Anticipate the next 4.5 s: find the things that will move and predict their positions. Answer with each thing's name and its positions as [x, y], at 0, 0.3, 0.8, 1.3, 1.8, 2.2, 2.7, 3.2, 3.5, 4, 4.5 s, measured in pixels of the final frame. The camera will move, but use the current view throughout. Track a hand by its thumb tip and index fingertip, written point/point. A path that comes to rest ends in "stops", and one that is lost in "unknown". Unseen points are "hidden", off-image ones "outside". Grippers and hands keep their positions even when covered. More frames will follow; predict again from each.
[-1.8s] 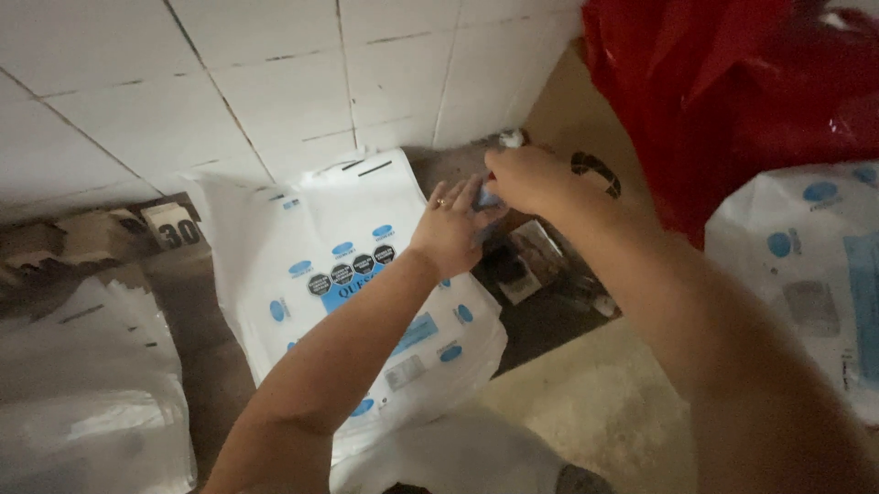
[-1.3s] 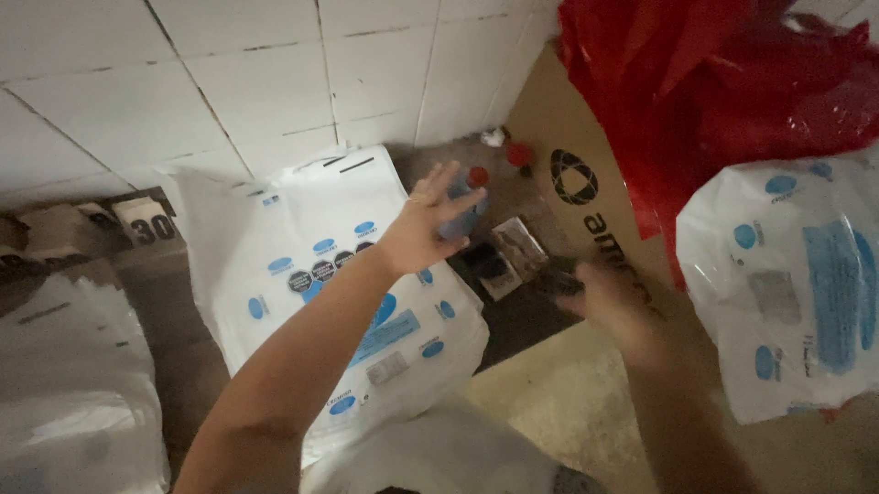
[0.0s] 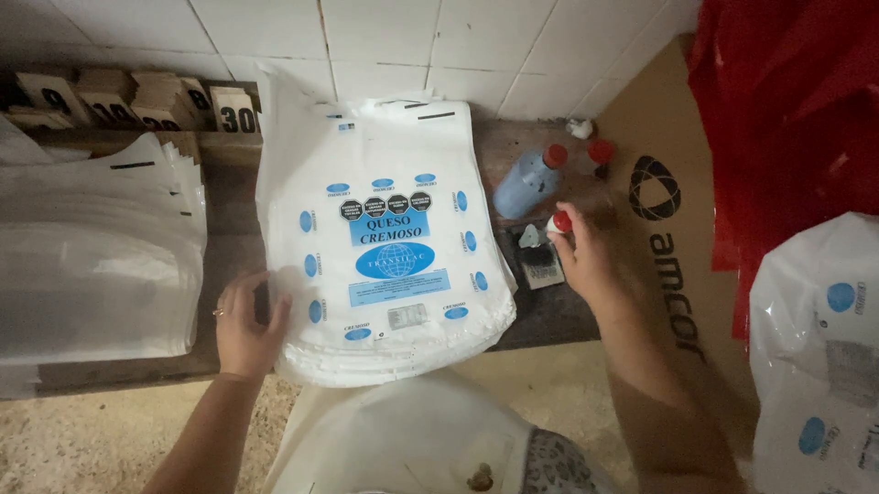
date stamp with red and white handle: [547, 229] [545, 231] [555, 252] [508, 262] [439, 270] [436, 280] [540, 275] [545, 291] [540, 291] [542, 292] [529, 290]
left hand: [286, 294]/[266, 273] [286, 295]/[266, 273] [282, 294]/[265, 273] [437, 335]/[449, 297] [438, 342]/[447, 300] [440, 342]/[445, 301] [396, 359]/[406, 319] [375, 342]/[381, 332] [385, 326]/[383, 323] [387, 306]/[383, 313] [394, 316]/[381, 317]
right hand: [553, 236]/[563, 206] [550, 239]/[561, 211] [558, 259]/[574, 232] [518, 269]/[533, 235] [435, 280]/[442, 243] [436, 292]/[441, 258] [554, 290]/[579, 259] [560, 303]/[582, 272] [558, 306]/[581, 274] [559, 307]/[583, 276] [543, 306]/[566, 274]

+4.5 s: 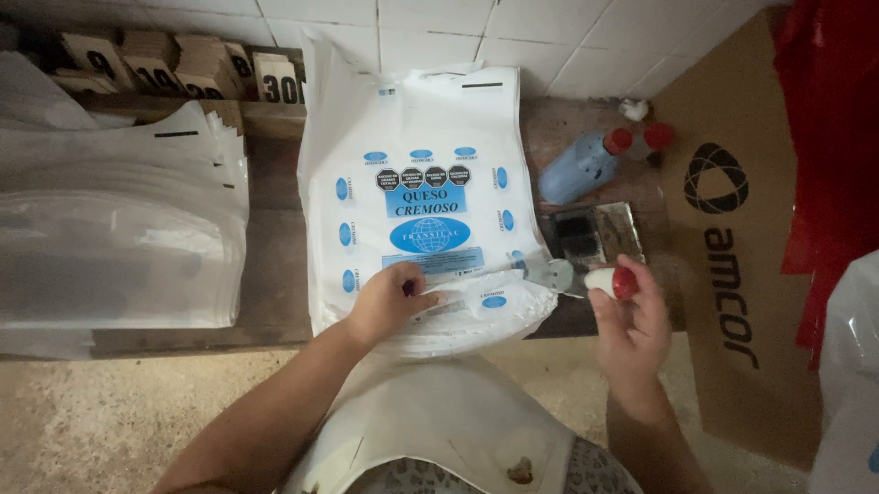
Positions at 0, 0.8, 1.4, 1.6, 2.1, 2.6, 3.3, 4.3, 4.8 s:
date stamp with red and white handle: [582, 279] [499, 259] [529, 277] [489, 283] [574, 252] [485, 286] [588, 278] [515, 284] [543, 248]
left hand: [434, 296]/[419, 296] [432, 336]/[436, 304] [404, 281]/[408, 271] [404, 284]/[417, 259] [423, 315]/[432, 300] [420, 303]/[424, 281] [413, 316]/[425, 298] [400, 283]/[402, 275] [414, 339]/[424, 296]
right hand: [595, 295]/[622, 263] [504, 272]/[514, 239] [537, 292]/[552, 255] [486, 293]/[496, 261] [589, 262]/[606, 228] [484, 296]/[492, 263] [609, 291]/[631, 258] [521, 299]/[535, 262] [548, 260]/[561, 227]

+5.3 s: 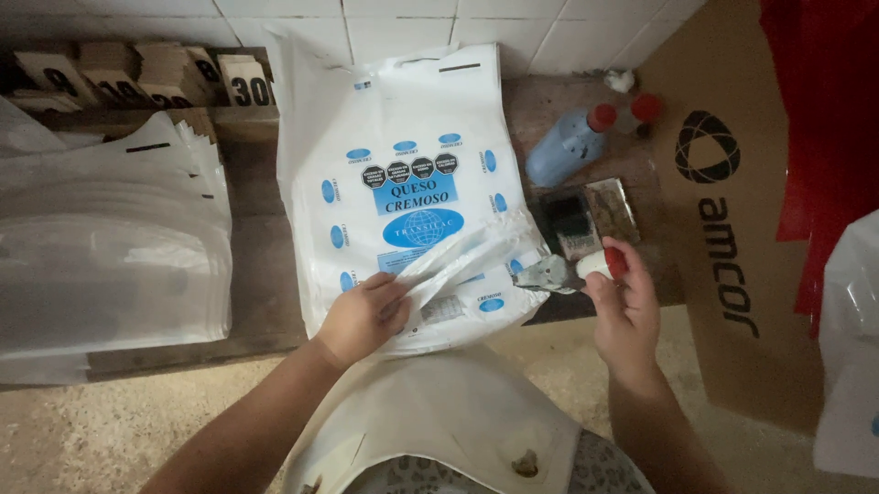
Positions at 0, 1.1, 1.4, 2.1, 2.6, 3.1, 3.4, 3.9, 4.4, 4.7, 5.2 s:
date stamp with red and white handle: [570, 270] [560, 245] [591, 259] [609, 206] [597, 198] [568, 230] [494, 243] [481, 249] [478, 260] [568, 249] [525, 275]
white printed cheese bag: [411, 202] [411, 202] [412, 203] [409, 136] [388, 147] stops
white printed cheese bag: hidden hidden hidden [423, 243] [423, 243] [423, 243] [423, 243] [423, 243] [423, 243] [416, 236] [416, 209]
left hand: [407, 306]/[406, 296] [407, 332]/[412, 301] [398, 296]/[397, 290] [332, 131]/[321, 90] [383, 367]/[409, 326] [418, 348]/[453, 310] [428, 337]/[438, 298] [426, 333]/[429, 290] [415, 328]/[415, 307] [415, 321]/[411, 318] [368, 228]/[361, 208]
right hand: [595, 276]/[611, 244] [581, 254]/[597, 217] [616, 272]/[636, 241] [622, 213]/[639, 181] [610, 205]/[617, 176] [585, 241]/[601, 204] [520, 231]/[515, 215] [483, 261]/[485, 221] [482, 275]/[488, 239] [591, 261]/[610, 225] [536, 290]/[547, 253]

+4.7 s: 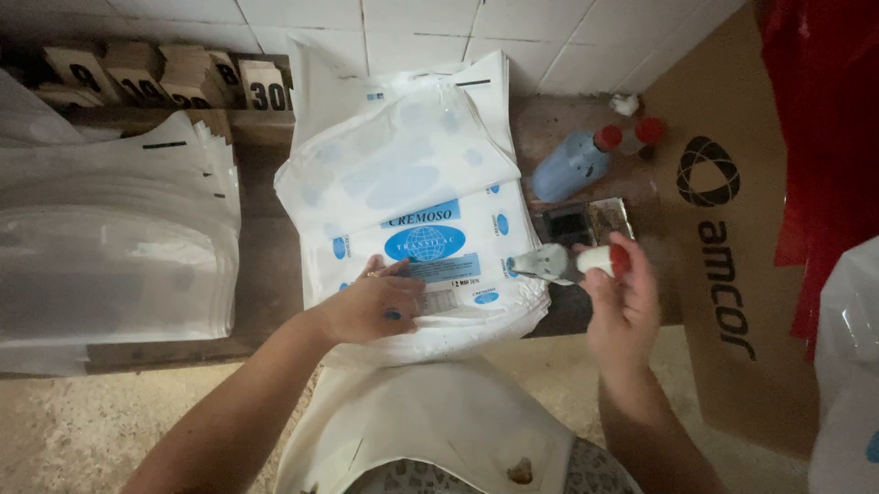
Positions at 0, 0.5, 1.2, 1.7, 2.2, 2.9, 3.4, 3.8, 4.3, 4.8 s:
date stamp with red and white handle: [571, 262] [529, 286] [557, 253] [514, 280] [524, 252] [477, 274] [611, 218] [590, 215] [565, 247] [472, 288]
white printed cheese bag: [423, 243] [424, 217] [415, 207] hidden hidden hidden hidden hidden hidden hidden
white printed cheese bag: hidden [431, 274] [433, 267] [431, 237] [414, 212] hidden hidden hidden hidden hidden
white printed cheese bag: hidden hidden hidden hidden hidden [431, 257] [431, 254] [434, 257] [415, 203] [415, 203]
left hand: [417, 326]/[413, 323] [376, 233]/[370, 213] [392, 311]/[394, 304] [384, 266]/[369, 272] [392, 332]/[405, 317] [410, 333]/[423, 310] [397, 314]/[401, 311] [399, 304]/[384, 306] [409, 299]/[424, 273] [415, 349]/[440, 320]
right hand: [594, 275]/[613, 241] [538, 301]/[551, 266] [572, 266]/[591, 230] [522, 297]/[533, 262] [537, 265]/[548, 232] [481, 285]/[483, 252] [617, 237]/[640, 204] [593, 226]/[604, 195] [590, 248]/[601, 219] [471, 302]/[473, 267]

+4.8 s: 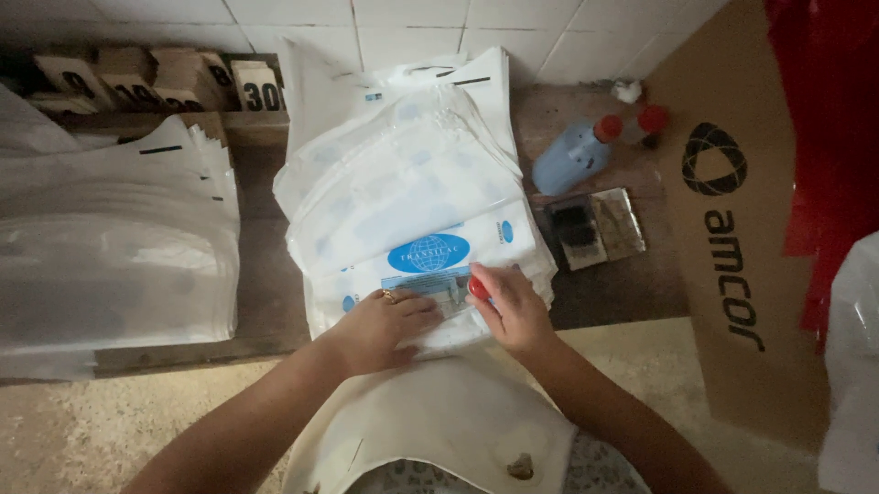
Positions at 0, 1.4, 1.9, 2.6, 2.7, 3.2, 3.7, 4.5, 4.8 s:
date stamp with red and white handle: [471, 287] [493, 245] [555, 265] [565, 270] [515, 272] [494, 234] [555, 262] [509, 284] [466, 273]
white printed cheese bag: [429, 257] [424, 253] [427, 255] [419, 238] [422, 229] [399, 205] [399, 205] hidden hidden
white printed cheese bag: hidden hidden hidden hidden hidden [396, 279] [421, 257] [415, 239] [402, 217]
left hand: [415, 348]/[440, 319] [404, 329]/[414, 298] [409, 321]/[414, 307] [390, 293]/[382, 289] [383, 268]/[378, 267] [437, 363]/[463, 299] [395, 332]/[398, 308] [378, 259]/[374, 242] [402, 319]/[414, 287]
right hand: [471, 301]/[472, 265] [496, 256]/[509, 222] [580, 269]/[592, 237] [587, 280]/[602, 246] [523, 284]/[535, 249] [500, 235]/[512, 206] [569, 272]/[586, 237] [518, 297]/[533, 260] [463, 284]/[469, 252]

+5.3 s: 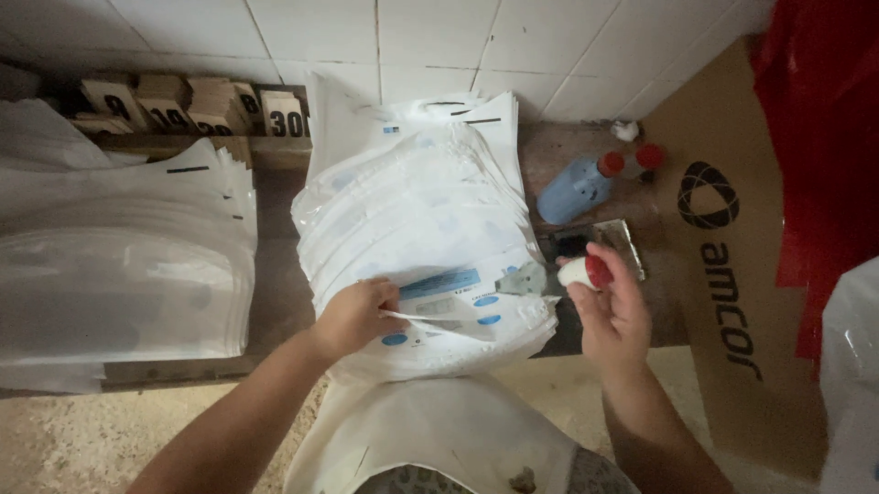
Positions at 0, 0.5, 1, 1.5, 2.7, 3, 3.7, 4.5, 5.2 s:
date stamp with red and white handle: [556, 276] [476, 290] [626, 232] [600, 237] [583, 294] [494, 302] [525, 292] [545, 281] [602, 229]
white printed cheese bag: [437, 285] [433, 250] hidden hidden hidden hidden hidden hidden hidden
white printed cheese bag: hidden [439, 298] [436, 287] [434, 228] [424, 233] hidden hidden hidden hidden
white printed cheese bag: hidden hidden hidden [437, 293] [442, 291] [430, 235] hidden hidden hidden
white printed cheese bag: hidden hidden hidden hidden hidden [441, 293] [426, 238] hidden hidden
white printed cheese bag: hidden hidden hidden hidden hidden hidden [436, 292] [434, 273] [427, 248]
left hand: [399, 324]/[393, 317] [407, 289]/[413, 267] [398, 340]/[403, 332] [359, 229]/[358, 219] [405, 328]/[404, 319] [395, 262]/[389, 241] [358, 248]/[352, 237] [392, 302]/[390, 290] [405, 338]/[408, 333]
right hand: [573, 286]/[591, 248] [477, 302]/[482, 271] [633, 243]/[660, 217] [603, 243]/[620, 217] [593, 304]/[618, 270] [495, 315]/[504, 282] [531, 303]/[546, 269] [553, 298]/[574, 261] [611, 239]/[636, 208]

